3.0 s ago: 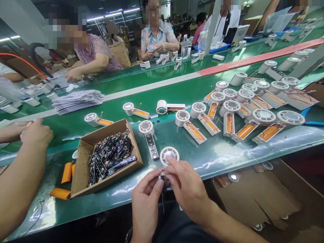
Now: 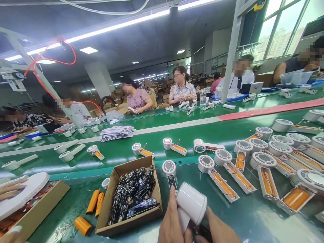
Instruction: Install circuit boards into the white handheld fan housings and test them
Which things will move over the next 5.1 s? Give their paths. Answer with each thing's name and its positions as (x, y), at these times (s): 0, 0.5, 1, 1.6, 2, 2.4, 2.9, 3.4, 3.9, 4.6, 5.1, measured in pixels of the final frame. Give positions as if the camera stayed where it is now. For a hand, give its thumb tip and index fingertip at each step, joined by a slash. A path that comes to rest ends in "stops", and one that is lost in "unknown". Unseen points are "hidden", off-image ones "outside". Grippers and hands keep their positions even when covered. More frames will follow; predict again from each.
white handheld fan housing: (189, 208) (181, 207) (184, 221) (179, 232) (179, 216) (178, 214) (180, 213) (182, 217) (190, 223) (180, 139) (182, 141)
black circuit board: hidden hidden outside (194, 242) (198, 240) (189, 228) (189, 228) (194, 241) outside (185, 143) (186, 145)
white handheld fan housing: (174, 146) (174, 146) (174, 146) (174, 146) (174, 146) (174, 146) (174, 146) (174, 146) (174, 146) (174, 146) (194, 139)
left hand: (183, 221)/(171, 187) (182, 220)/(165, 194) (184, 232)/(176, 206) (182, 221)/(178, 214) (180, 227)/(164, 201) (183, 224)/(158, 201) (184, 225)/(162, 201) (180, 222)/(167, 199) (188, 226)/(184, 213) (182, 238)/(182, 227) unknown

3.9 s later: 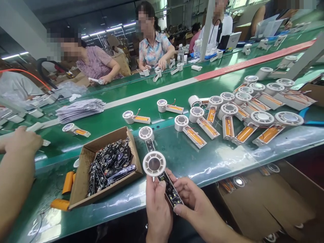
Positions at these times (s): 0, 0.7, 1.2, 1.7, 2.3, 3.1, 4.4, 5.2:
white handheld fan housing: (161, 177) (147, 98) (167, 98) stops
black circuit board: (170, 190) (152, 102) (172, 101) stops
white handheld fan housing: (169, 107) (169, 107) (167, 100) (164, 115) (172, 169) (174, 164) (170, 169) (166, 170)
left hand: (162, 177)/(160, 168) (157, 187)/(159, 178) unknown
right hand: (173, 210)/(172, 191) (153, 108)/(153, 105) (164, 105)/(166, 102) (178, 125)/(168, 105) (180, 173)/(172, 165) (181, 175)/(169, 174) (166, 167)/(163, 172) (166, 172)/(159, 175)

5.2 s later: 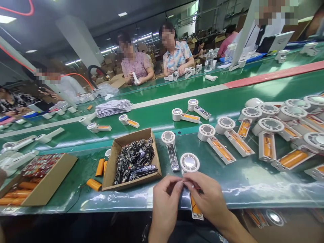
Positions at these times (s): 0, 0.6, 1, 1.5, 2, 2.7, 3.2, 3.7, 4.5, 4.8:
white handheld fan housing: (192, 178) (197, 183) (197, 183) (198, 180) stops
black circuit board: hidden hidden (138, 138) (179, 198) (181, 197) (181, 197) (181, 199) (183, 191) (186, 206) (186, 202)
left hand: (180, 182)/(184, 183) (140, 152)/(148, 150) (140, 134)/(143, 133) (179, 183)/(179, 175) (180, 183)/(180, 177) (180, 184)/(179, 178) (183, 184)/(182, 181) (189, 187)/(190, 189) (186, 182)/(188, 183) (186, 186)/(182, 180)
right hand: (189, 180)/(182, 182) (190, 184)/(185, 179) (188, 182)/(184, 180) (189, 180)/(185, 174) (190, 181)/(181, 174) (192, 182)/(184, 179) (194, 183)/(187, 182) (191, 190)/(179, 166) (195, 184)/(194, 168) (193, 182)/(191, 163)

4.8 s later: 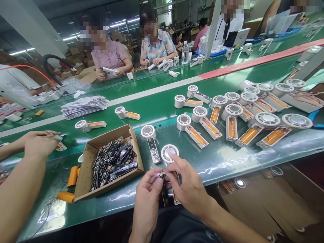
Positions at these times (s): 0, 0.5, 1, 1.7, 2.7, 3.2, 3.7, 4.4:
black circuit board: (164, 192) (164, 192) (166, 191) (166, 188) (162, 194) (158, 194) (158, 199) (158, 195)
left hand: (164, 176)/(162, 171) (165, 178)/(162, 171) (166, 177)/(164, 170) (168, 177)/(165, 170) (159, 177)/(160, 172) (162, 182)/(164, 178) (160, 180)/(161, 176) (161, 179)/(160, 174)
right hand: (170, 172)/(166, 154) (170, 171)/(167, 153) (172, 170)/(167, 155) (174, 171)/(166, 152) (177, 183)/(171, 190) (165, 178)/(153, 170) (168, 174)/(162, 161) (164, 178)/(155, 167)

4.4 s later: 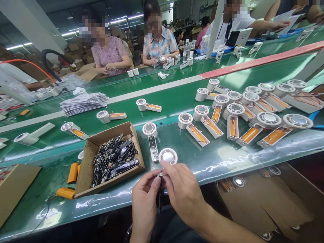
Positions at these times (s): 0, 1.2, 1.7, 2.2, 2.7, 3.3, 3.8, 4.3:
white handheld fan housing: (170, 164) (170, 164) (170, 166) (167, 163) (160, 160) (161, 165) (162, 167) (162, 179)
black circuit board: (160, 192) (161, 193) (180, 182) (183, 187) (182, 190) (176, 170) (177, 184) (173, 188)
left hand: (162, 175)/(161, 171) (166, 179)/(165, 176) unknown
right hand: (166, 175)/(157, 163) (169, 175)/(158, 162) (175, 175)/(175, 173) (175, 172)/(172, 173) (177, 164)/(173, 172) (169, 172)/(169, 172) (178, 187)/(164, 179) (183, 191)/(167, 183)

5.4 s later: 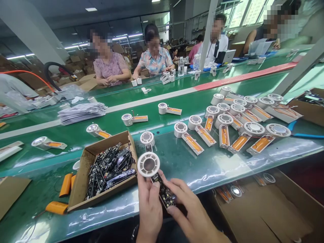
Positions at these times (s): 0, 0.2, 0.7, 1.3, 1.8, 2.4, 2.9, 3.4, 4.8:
white handheld fan housing: (154, 175) (157, 177) (157, 176) (159, 177) (165, 168) (188, 154) (183, 160) (180, 160) (178, 166)
black circuit board: (165, 192) (165, 193) (166, 192) (165, 194) (171, 183) (192, 166) (189, 174) (185, 174) (182, 180)
white handheld fan with circuit board: (148, 142) (148, 142) (148, 142) (148, 142) (148, 142) (155, 146) (162, 159) (157, 164) (157, 173)
left hand: (155, 177)/(145, 163) (157, 178)/(150, 165) (162, 177)/(158, 169) (165, 176)/(163, 166) (166, 173)/(162, 158) (154, 160)/(146, 141) (166, 170)/(163, 166) (159, 170)/(158, 165) (163, 170)/(162, 173)
right hand: (169, 206)/(160, 181) (169, 212)/(163, 182) (170, 212)/(162, 181) (167, 206)/(162, 172) (170, 175)/(163, 170) (192, 159)/(187, 158) (188, 168)/(181, 162) (183, 170)/(178, 166) (177, 167)/(177, 172)

